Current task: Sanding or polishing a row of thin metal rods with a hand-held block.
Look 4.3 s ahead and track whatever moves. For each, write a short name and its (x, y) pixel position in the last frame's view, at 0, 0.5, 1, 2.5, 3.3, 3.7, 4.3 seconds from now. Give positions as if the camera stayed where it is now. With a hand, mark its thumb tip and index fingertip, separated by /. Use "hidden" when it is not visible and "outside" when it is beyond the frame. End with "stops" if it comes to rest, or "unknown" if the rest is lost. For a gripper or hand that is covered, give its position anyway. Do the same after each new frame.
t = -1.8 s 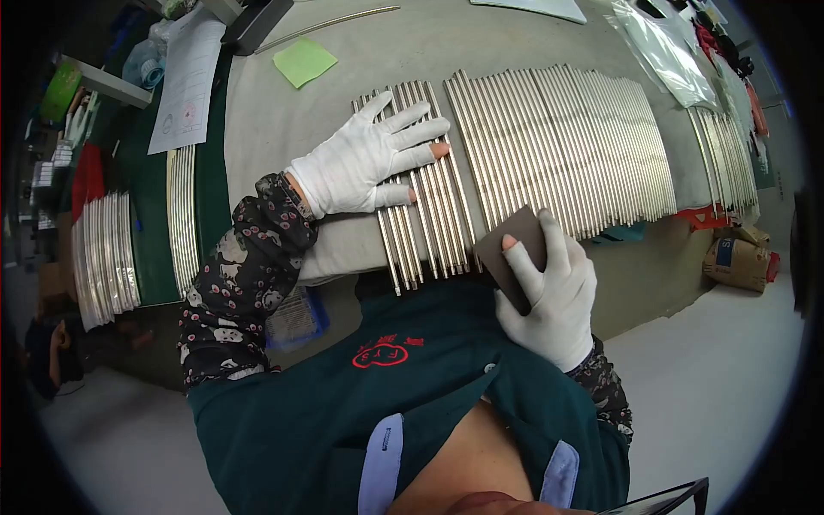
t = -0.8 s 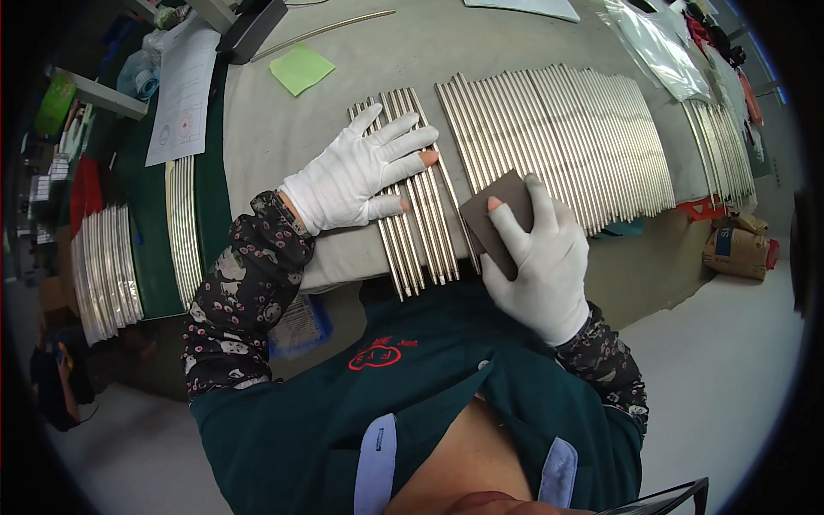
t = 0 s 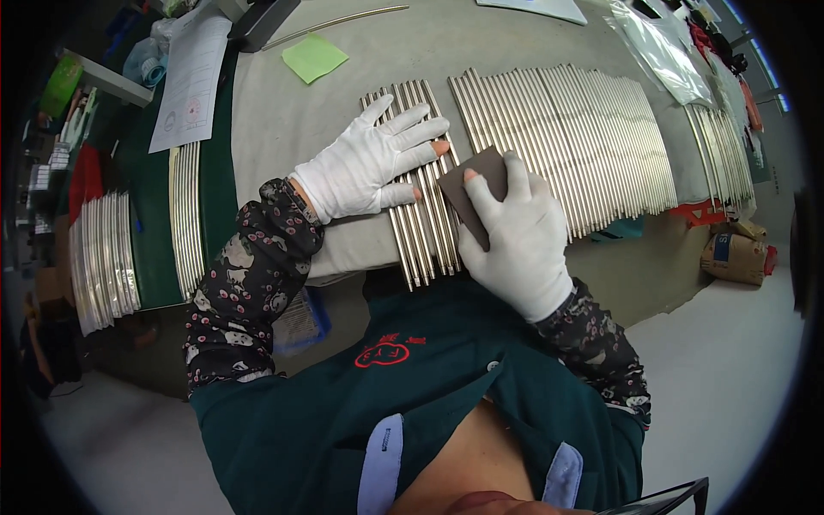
dark brown sanding block: (476, 196) (492, 254) (474, 198) (473, 208) (500, 225) (517, 250) (469, 217)
right hand: (472, 229)/(475, 174) (491, 290)/(486, 237) (470, 234)/(473, 180) (471, 246)/(469, 193) (499, 252)/(497, 200) (515, 286)/(513, 233) (477, 264)/(469, 212)

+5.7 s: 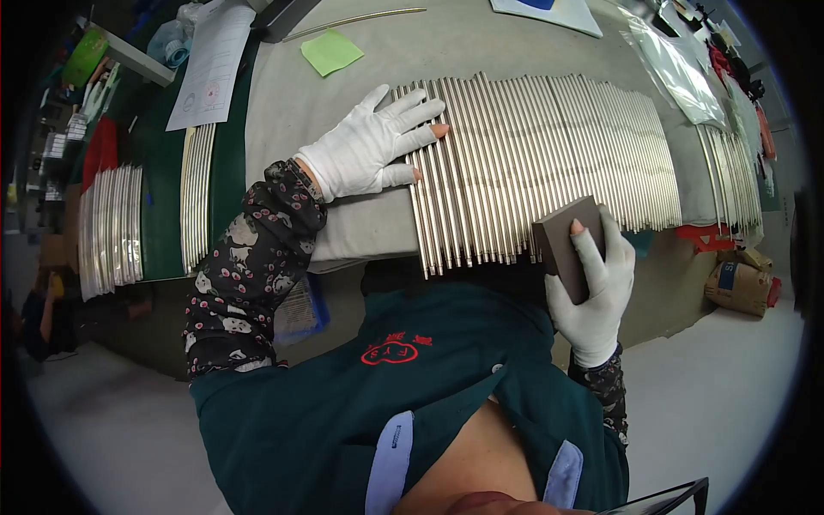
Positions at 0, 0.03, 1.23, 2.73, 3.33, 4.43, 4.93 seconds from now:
dark brown sanding block: (570, 247) (568, 247) (530, 257) (646, 237) (649, 236) (582, 244) (529, 278)
row of thin metal rods: (440, 178) (440, 178) (450, 177) (441, 177) (459, 181) (463, 188) (475, 181)
left hand: (420, 183)/(444, 125) (418, 183)/(442, 125) (439, 178)/(455, 125) (453, 97)/(465, 61) (477, 136)/(495, 97) (475, 159)/(494, 111) (449, 185)/(468, 117)
right hand: (558, 277)/(579, 222) (555, 278)/(575, 223) (523, 291)/(532, 235) (624, 257)/(655, 215) (629, 255)/(657, 213) (578, 277)/(590, 216) (521, 322)/(537, 250)

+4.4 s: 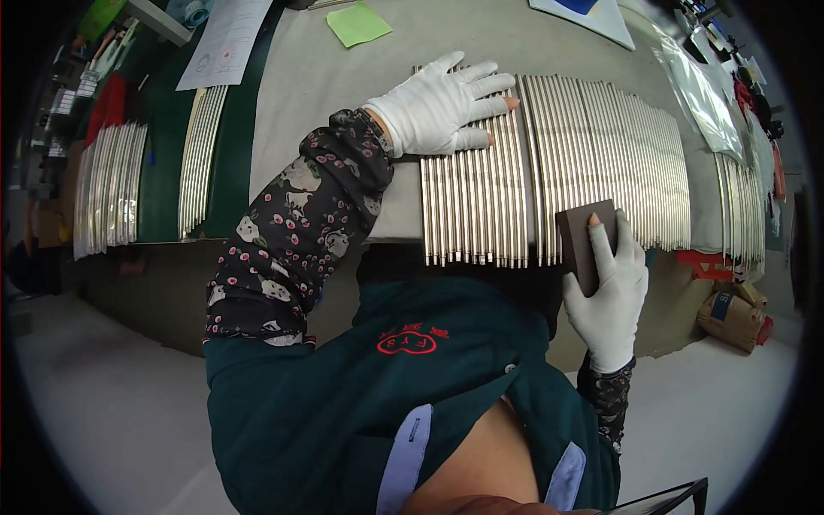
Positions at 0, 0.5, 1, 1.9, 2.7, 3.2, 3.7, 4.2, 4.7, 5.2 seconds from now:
dark brown sanding block: (587, 245) (530, 271) (508, 258) (639, 150) stops
row of thin metal rods: (472, 170) (486, 165) (511, 164) (483, 168) (483, 165) (468, 157) (479, 152) (491, 155) stops
white printed paper sheet: (225, 36) (225, 36) (225, 36) (225, 36) (225, 36) (225, 36) (225, 36) (226, 17) (204, 15) (202, 23)
left hand: (488, 142)/(514, 97) (459, 165)/(487, 99) (490, 159)/(506, 97) (452, 303)/(488, 253) (469, 294)/(488, 214) (460, 285)/(477, 216) (380, 153)/(372, 96) (296, 25)/(290, 19) (230, 19)/(243, 2) (236, 16)/(249, 3)
right hand: (577, 277)/(598, 218) (514, 314)/(542, 244) (494, 304)/(510, 238) (532, 267)/(545, 184) (479, 298)/(496, 208) (472, 285)/(485, 200) (482, 237)/(496, 169) (489, 230)/(498, 169) (499, 242)/(497, 172) (503, 250)/(501, 181)

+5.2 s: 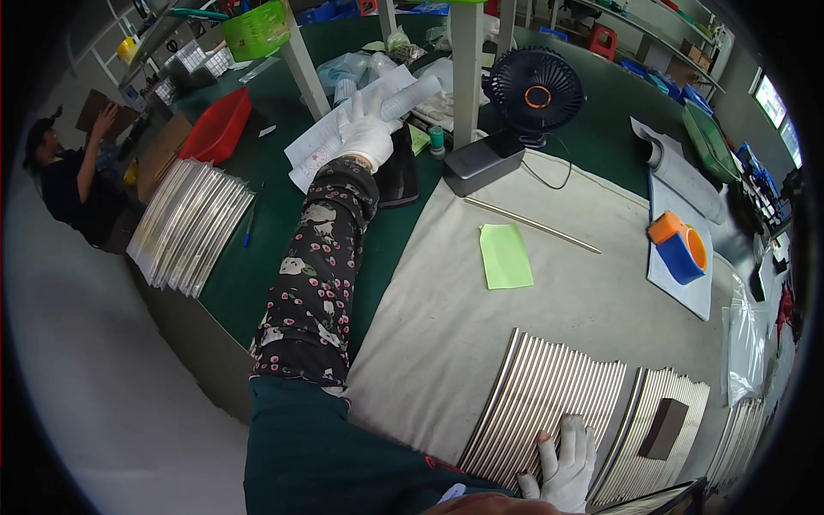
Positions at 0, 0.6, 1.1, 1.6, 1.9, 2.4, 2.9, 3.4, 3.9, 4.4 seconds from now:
left hand: (383, 139)/(399, 129) (392, 137)/(400, 127) (375, 138)/(396, 123) (378, 137)/(399, 121) (379, 138)/(398, 122) (388, 133)/(396, 124) (369, 162)/(397, 147) (369, 175)/(397, 162) (338, 162)/(344, 143) (356, 188)/(347, 148)

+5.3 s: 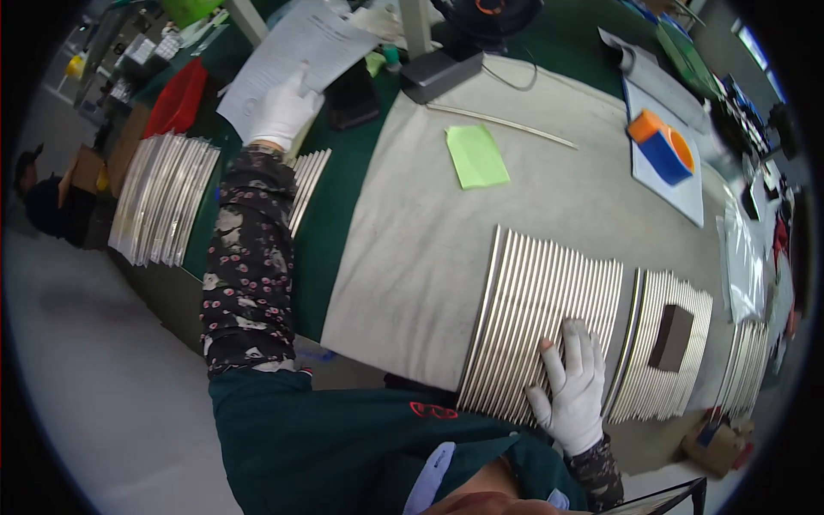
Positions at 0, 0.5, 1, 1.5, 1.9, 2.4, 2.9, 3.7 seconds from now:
row of thin metal rods: (543, 328) (536, 320) (524, 323) (521, 316) (523, 314) (526, 315) (524, 316) (529, 322)
left hand: (315, 95)/(304, 65) (460, 423)/(502, 364) (456, 416)/(474, 355) (476, 433)/(510, 391) (491, 428)/(531, 403) (513, 421)/(531, 413) (507, 417)/(522, 411) (475, 375)/(499, 334)
right hand: (526, 392)/(546, 343) (479, 424)/(510, 350) (535, 416)/(587, 354) (509, 437)/(540, 380) (529, 423)/(552, 382) (525, 415)/(557, 377) (520, 417)/(550, 377) (533, 412)/(562, 377)

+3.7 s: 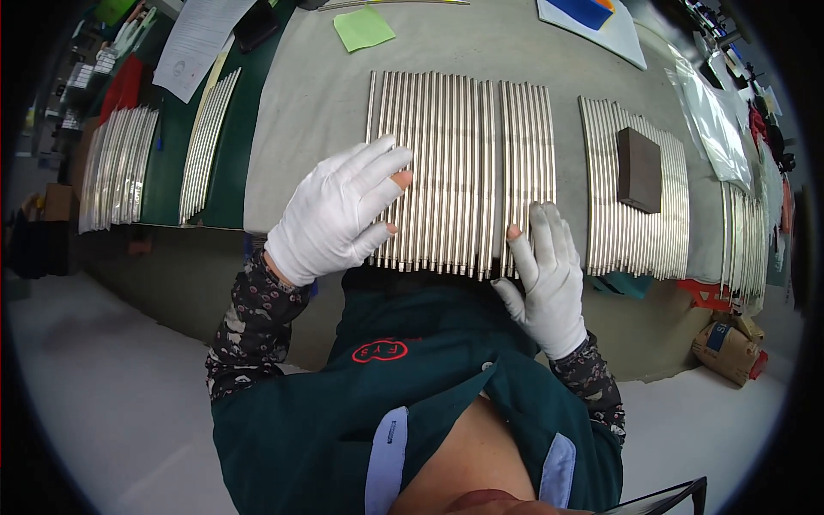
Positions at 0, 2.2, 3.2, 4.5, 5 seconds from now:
dark brown sanding block: (639, 170) (630, 182) (473, 227) (477, 271) (430, 263)
row of thin metal rods: (461, 174) (479, 172) (493, 172) (487, 168) (497, 167)
left hand: (400, 227)/(412, 172) (457, 152)/(467, 86) (470, 161)/(473, 94) (449, 133)/(450, 66) (438, 136)/(434, 75)
right hand: (500, 284)/(512, 223) (604, 203)/(638, 158) (458, 260)/(482, 197) (466, 311)/(480, 243) (413, 299)/(428, 231)

